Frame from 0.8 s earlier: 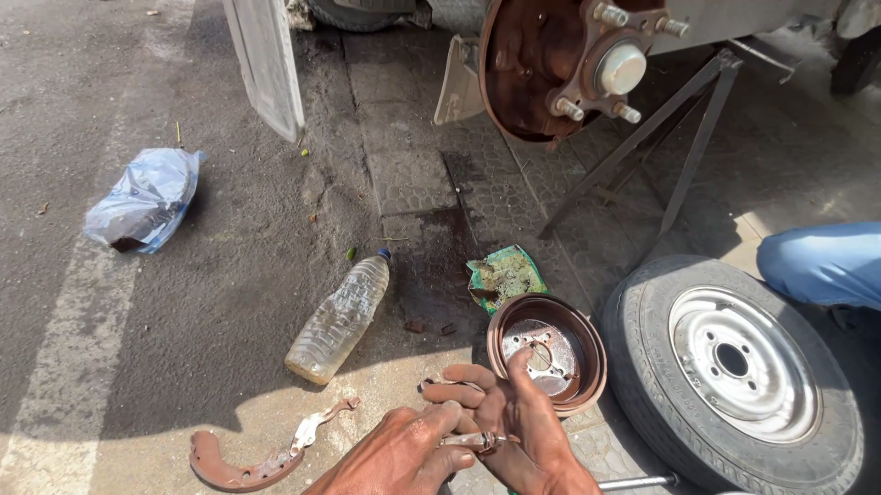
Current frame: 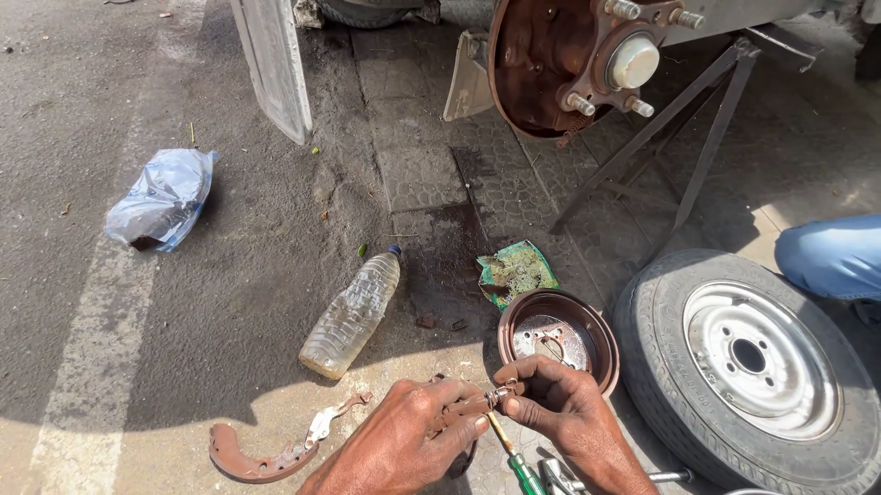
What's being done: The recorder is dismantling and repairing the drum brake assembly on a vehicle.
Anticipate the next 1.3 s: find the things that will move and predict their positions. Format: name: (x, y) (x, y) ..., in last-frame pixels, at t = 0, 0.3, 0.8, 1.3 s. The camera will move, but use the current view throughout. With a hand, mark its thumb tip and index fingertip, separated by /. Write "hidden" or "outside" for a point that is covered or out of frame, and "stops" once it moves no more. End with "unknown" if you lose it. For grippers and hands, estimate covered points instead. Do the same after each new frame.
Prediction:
metal brake adjuster strut: (493, 397) (485, 394) (498, 417) (510, 449)
left hand: (482, 426)/(480, 410) (477, 422)/(469, 411) (487, 441)/(475, 424) (484, 463)/(487, 443)
right hand: (506, 400)/(499, 395) (499, 407)/(495, 398) (538, 344)/(499, 362) (523, 344)/(471, 386)

